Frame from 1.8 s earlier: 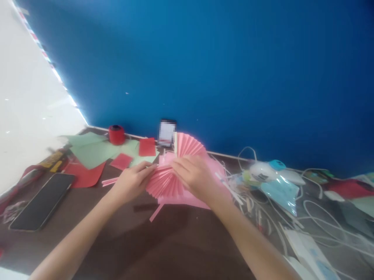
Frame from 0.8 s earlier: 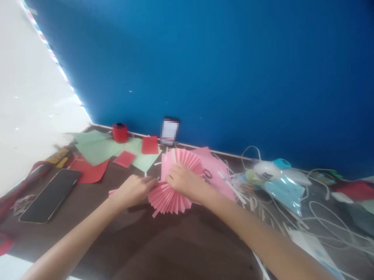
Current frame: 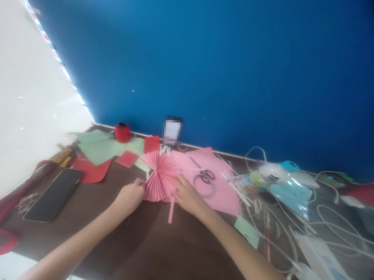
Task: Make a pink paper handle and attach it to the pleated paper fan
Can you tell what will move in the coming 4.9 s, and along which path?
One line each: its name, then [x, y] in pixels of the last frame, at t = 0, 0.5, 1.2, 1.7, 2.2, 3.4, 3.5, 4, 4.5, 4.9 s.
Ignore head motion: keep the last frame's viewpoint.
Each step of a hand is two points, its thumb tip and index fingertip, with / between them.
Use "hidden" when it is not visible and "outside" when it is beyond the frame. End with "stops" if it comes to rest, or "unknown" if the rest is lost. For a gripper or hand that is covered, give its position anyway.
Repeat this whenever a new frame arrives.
pink pleated paper fan: [159, 173] [164, 174] [164, 177] [166, 176] [167, 176] [158, 174] [158, 174] [157, 172] [159, 174] [159, 174]
white double-sided tape roll: [204, 186] [204, 186] [204, 186] [204, 186] [204, 186] [204, 186] [204, 186] [222, 182] [189, 200] [189, 209]
left hand: [140, 189]/[142, 189] [142, 176]/[147, 173] [159, 197]/[162, 200] [160, 183]/[160, 181] [158, 178]/[160, 177] [156, 197]/[159, 185] [161, 203]/[163, 188] [166, 199]/[166, 181] [183, 200]/[188, 196] [186, 211]/[196, 212]
right hand: [176, 190]/[170, 180] [188, 196]/[186, 181] [175, 200]/[176, 200] [177, 199]/[177, 202] [178, 201]/[178, 204] [201, 185]/[198, 183] [202, 187]/[200, 184] [229, 191]/[224, 190] [201, 201]/[198, 193] [194, 211]/[190, 205]

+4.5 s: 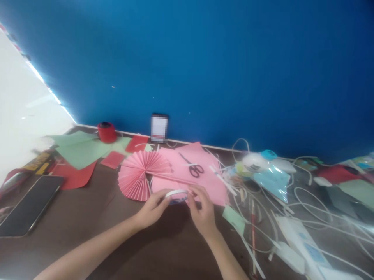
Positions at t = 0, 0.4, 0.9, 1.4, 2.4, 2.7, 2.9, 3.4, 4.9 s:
narrow pink paper handle strip: hidden hidden hidden hidden [186, 201] [190, 210] [178, 171] [175, 179] [167, 169]
white double-sided tape roll: [177, 196] [177, 205] [176, 209] [178, 216] [195, 229] [205, 234] [218, 237] [173, 211] [166, 208]
left hand: [171, 197]/[177, 192] [174, 207]/[184, 206] [176, 209]/[178, 199] [172, 208]/[181, 210] [186, 203]/[186, 193] [185, 206]/[188, 206] [175, 178]/[180, 174] [177, 175]/[173, 166] [167, 165]/[172, 157]
right hand: [189, 196]/[186, 188] [182, 206]/[177, 200] [180, 211]/[175, 204] [188, 214]/[188, 217] [209, 210]/[206, 213] [223, 213]/[219, 215] [229, 204]/[227, 211] [190, 184]/[187, 191] [171, 172]/[163, 174]

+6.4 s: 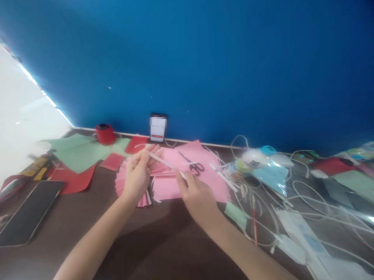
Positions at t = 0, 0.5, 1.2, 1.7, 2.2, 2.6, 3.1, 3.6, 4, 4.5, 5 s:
narrow pink paper handle strip: [164, 163] [166, 163] [176, 172] [162, 164] [171, 155] [170, 156] [173, 158] [186, 180] [185, 179] stops
white double-sided tape roll: hidden [191, 181] [192, 177] [193, 174] [186, 180] [193, 187] [214, 181] [219, 184] stops
left hand: [148, 149]/[154, 144] [152, 156]/[159, 144] [173, 173]/[176, 171] [162, 162]/[166, 167] [169, 165]/[176, 169] [168, 167]/[174, 168] [171, 169]/[176, 170] [181, 185]/[179, 190] [177, 184]/[174, 187] [175, 183]/[174, 189] [176, 180]/[172, 189]
right hand: [191, 181]/[177, 170] [183, 170]/[179, 168] [183, 173]/[181, 173] [185, 177]/[182, 174] [201, 167]/[188, 174] [196, 173]/[202, 187] [204, 173]/[206, 175] [187, 175]/[187, 180] [197, 174]/[195, 178] [192, 177]/[190, 179] [191, 179]/[190, 180]

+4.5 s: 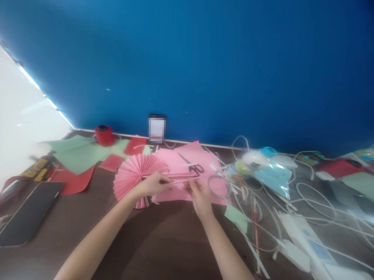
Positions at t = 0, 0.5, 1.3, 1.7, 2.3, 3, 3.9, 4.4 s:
narrow pink paper handle strip: [181, 180] [180, 181] [181, 179] [181, 180] [182, 180] [181, 179] [182, 179] [175, 155]
left hand: [173, 185]/[172, 191] [174, 182]/[170, 191] [173, 177]/[168, 188] [173, 179]/[168, 190] [173, 179]/[169, 190] [170, 180]/[168, 189] [171, 178]/[169, 187] [169, 168]/[168, 173]
right hand: [190, 179]/[189, 181] [189, 180]/[188, 181] [190, 183]/[191, 183] [190, 182]/[191, 181] [191, 182]/[191, 180] [190, 182]/[191, 180] [188, 185]/[186, 184] [159, 211]/[156, 217]

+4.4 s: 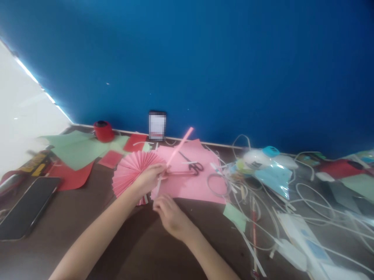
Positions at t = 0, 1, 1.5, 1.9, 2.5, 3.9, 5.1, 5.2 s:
narrow pink paper handle strip: [175, 152] [167, 175] [160, 193] [158, 193] [157, 196] [153, 203] [154, 200] [153, 203]
left hand: [169, 166]/[167, 170] [145, 159]/[151, 157] [136, 203]/[143, 182] [136, 204]/[142, 186] [136, 204]/[142, 187] [140, 204]/[144, 189] [142, 200]/[146, 191] [143, 200]/[146, 192]
right hand: [158, 208]/[155, 214] [183, 192]/[173, 182] [171, 207]/[163, 198] [167, 206]/[159, 198] [164, 207]/[157, 198] [158, 214]/[150, 202] [161, 210]/[153, 201] [159, 212]/[152, 202]

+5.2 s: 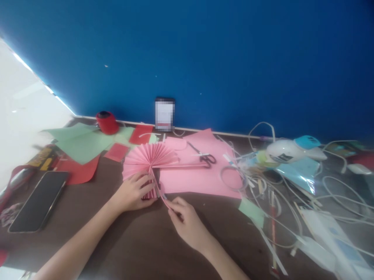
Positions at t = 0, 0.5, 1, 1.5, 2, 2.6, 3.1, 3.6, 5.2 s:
pink pleated paper fan: [150, 166] [151, 166] [153, 166] [151, 168] [149, 171] [147, 176] [147, 166] [144, 162] hidden
narrow pink paper handle strip: [164, 198] [163, 200] [164, 201] [171, 197] [174, 201] [173, 203] [162, 213] [156, 211] hidden
left hand: [152, 195]/[155, 186] [154, 195]/[157, 186] [156, 196]/[161, 187] [163, 197]/[170, 187] unknown
right hand: [170, 208]/[162, 197] [168, 211]/[160, 199] [169, 210]/[160, 201] [178, 204]/[171, 199] [179, 207]/[172, 204] [180, 209]/[173, 208] [193, 172]/[188, 163] [182, 190]/[179, 192] [187, 190]/[187, 180]

